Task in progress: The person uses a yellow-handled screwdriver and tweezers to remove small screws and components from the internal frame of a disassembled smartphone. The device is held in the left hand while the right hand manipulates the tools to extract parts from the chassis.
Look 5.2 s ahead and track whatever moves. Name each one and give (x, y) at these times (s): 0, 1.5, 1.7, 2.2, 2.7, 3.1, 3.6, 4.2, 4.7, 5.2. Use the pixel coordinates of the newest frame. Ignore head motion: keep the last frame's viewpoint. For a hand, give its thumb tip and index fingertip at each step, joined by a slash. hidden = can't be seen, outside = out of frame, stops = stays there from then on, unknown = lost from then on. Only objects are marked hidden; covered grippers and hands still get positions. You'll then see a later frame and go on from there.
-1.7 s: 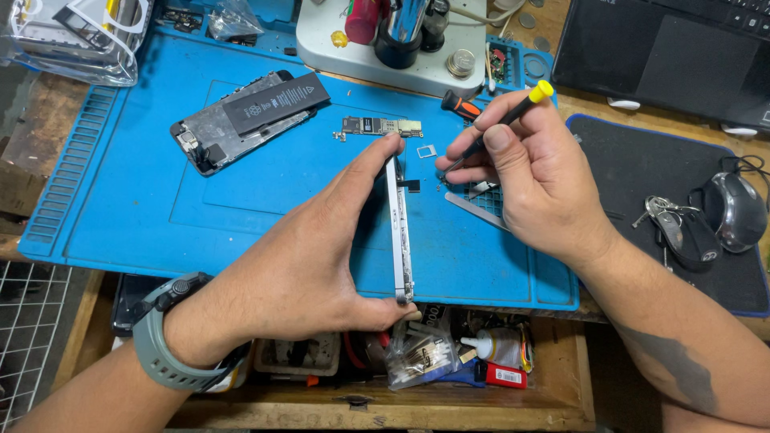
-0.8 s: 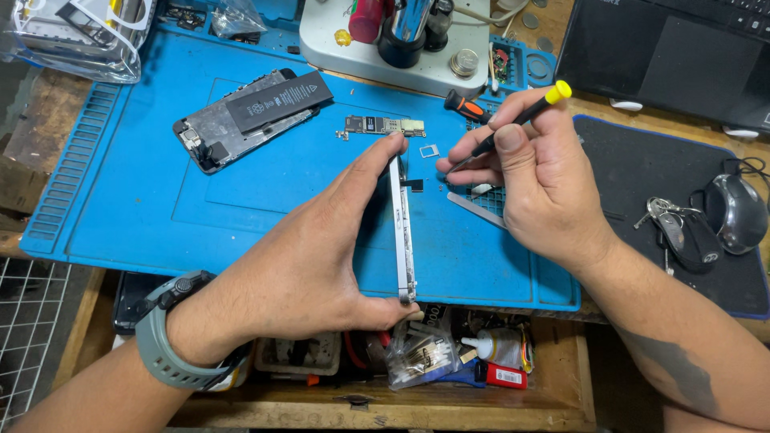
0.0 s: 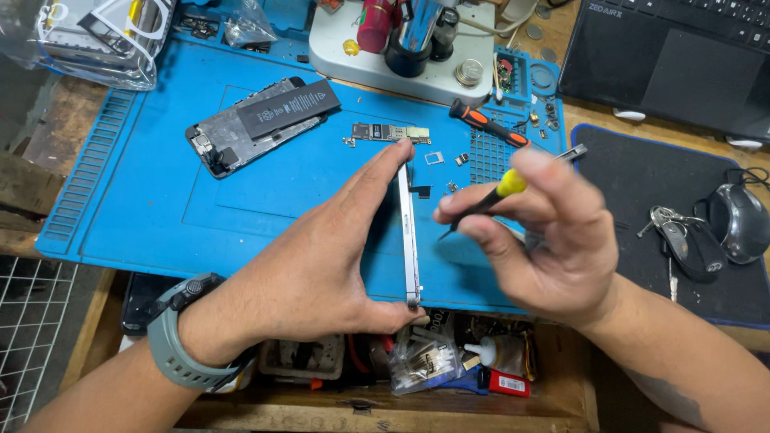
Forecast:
black screwdriver with yellow cap: (481, 207) (446, 222) (445, 224) (438, 236) (434, 239) (449, 233) (448, 246) (444, 234) stops
right hand: (470, 225)/(510, 160) (431, 246)/(454, 205) (431, 245)/(452, 207) (422, 261)/(453, 220) (433, 252)/(449, 228) (432, 250)/(460, 218) (442, 255)/(467, 232) (436, 247)/(454, 218) (436, 256)/(450, 215) (436, 254)/(455, 203)

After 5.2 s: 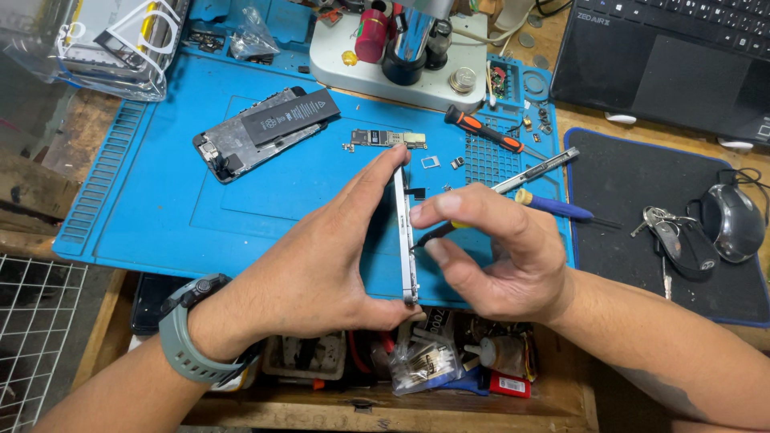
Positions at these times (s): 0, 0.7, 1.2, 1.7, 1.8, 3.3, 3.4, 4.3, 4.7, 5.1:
black screwdriver with yellow cap: (442, 230) (440, 224) (440, 218) (470, 210) (464, 210) (527, 124) (514, 130) (497, 141) stops
right hand: (431, 251)/(446, 200) (438, 244)/(444, 198) (433, 242)/(448, 177) (459, 232)/(500, 161) (453, 235)/(487, 165) (516, 129)/(519, 115) (513, 128)/(502, 118) (507, 130)/(492, 130) (511, 131)/(493, 131) (517, 131)/(496, 133)

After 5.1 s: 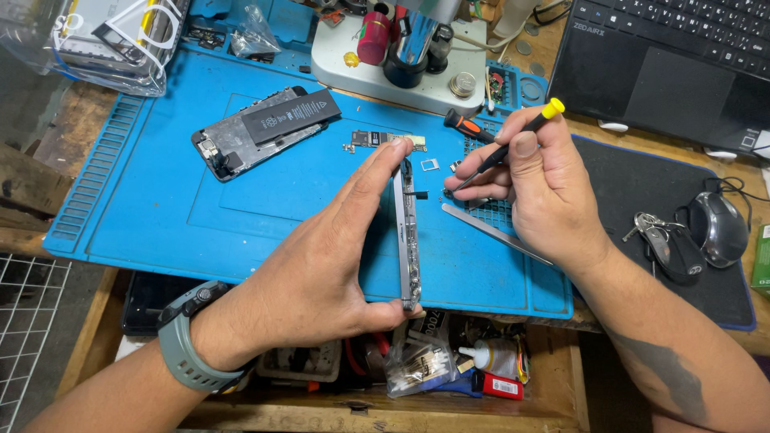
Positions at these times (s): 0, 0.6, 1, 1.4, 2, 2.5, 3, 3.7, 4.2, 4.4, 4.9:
black screwdriver with yellow cap: (507, 149) (504, 151) (511, 152) (514, 156) (457, 242) (454, 238) (441, 238) (448, 223) (446, 227) (452, 232) (444, 229)
right hand: (524, 136)/(502, 138) (520, 137)/(501, 141) (528, 141)/(507, 140) (518, 161)/(509, 143) (447, 254)/(474, 218) (443, 251)/(469, 219) (434, 250)/(448, 217) (434, 235)/(438, 199) (435, 243)/(436, 207) (426, 249)/(443, 202) (439, 246)/(437, 208)

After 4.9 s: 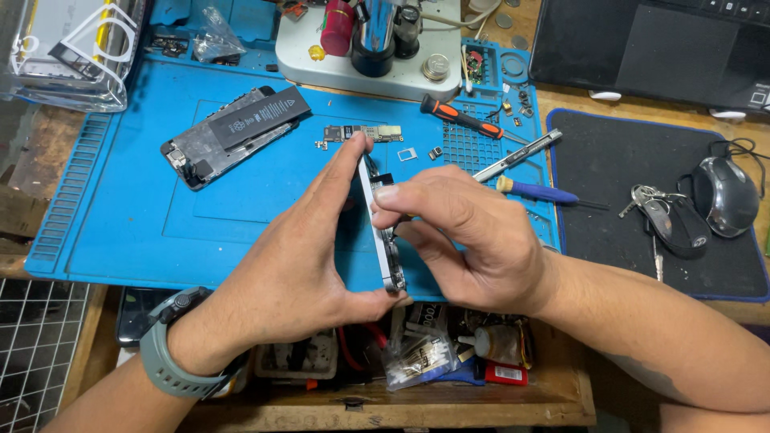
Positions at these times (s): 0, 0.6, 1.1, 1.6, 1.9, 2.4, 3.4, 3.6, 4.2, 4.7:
black screwdriver with yellow cap: (404, 219) (404, 222) (406, 229) (404, 223) (403, 226) (402, 223) (399, 225) (407, 216) (512, 108) (475, 131)
right hand: (404, 236)/(391, 198) (393, 237)/(385, 192) (399, 249)/(394, 206) (407, 241)/(397, 202) (398, 249)/(396, 204) (402, 243)/(400, 199) (397, 248)/(391, 193) (401, 241)/(402, 172) (502, 120)/(513, 90) (471, 130)/(480, 115)

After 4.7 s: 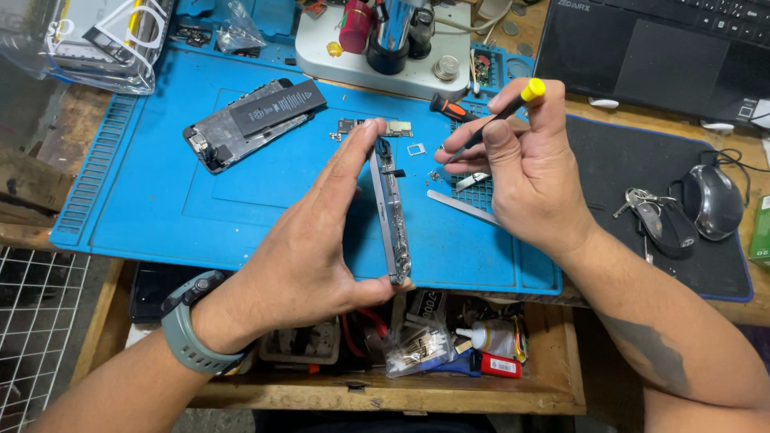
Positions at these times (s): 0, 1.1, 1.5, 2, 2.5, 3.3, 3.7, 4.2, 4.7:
black screwdriver with yellow cap: (491, 125) (439, 222) (432, 227) (415, 245) (411, 249) (417, 239) stops
right hand: (488, 124)/(496, 109) (427, 240)/(434, 193) (423, 242)/(430, 201) (403, 265)/(410, 231) (412, 253)/(405, 232) (420, 244)/(418, 220) (412, 247)/(410, 219) stops

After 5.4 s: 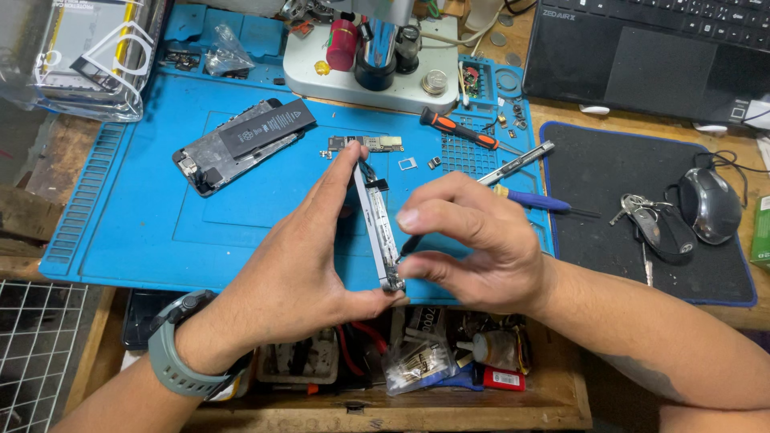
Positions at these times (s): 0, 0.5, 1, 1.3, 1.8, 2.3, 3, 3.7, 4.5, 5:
black screwdriver with yellow cap: (411, 243) (408, 246) (402, 269) (400, 267) (406, 255) (410, 249) (507, 157) (472, 148) (474, 187) (420, 247)
left hand: (394, 300)/(349, 140) (393, 297)/(349, 138) (391, 298)/(350, 141) (389, 297)/(350, 138) (391, 300)/(352, 138) (388, 302)/(350, 140) (389, 295)/(346, 135) (389, 284)/(370, 141) (387, 282)/(341, 128) (385, 285)/(334, 126)
right hand: (409, 263)/(403, 220) (410, 261)/(402, 228) (402, 278)/(395, 247) (401, 278)/(396, 247) (412, 271)/(404, 229) (415, 268)/(402, 229) (490, 175)/(504, 133) (469, 148)/(469, 137) (468, 198)/(491, 146) (420, 258)/(434, 229)

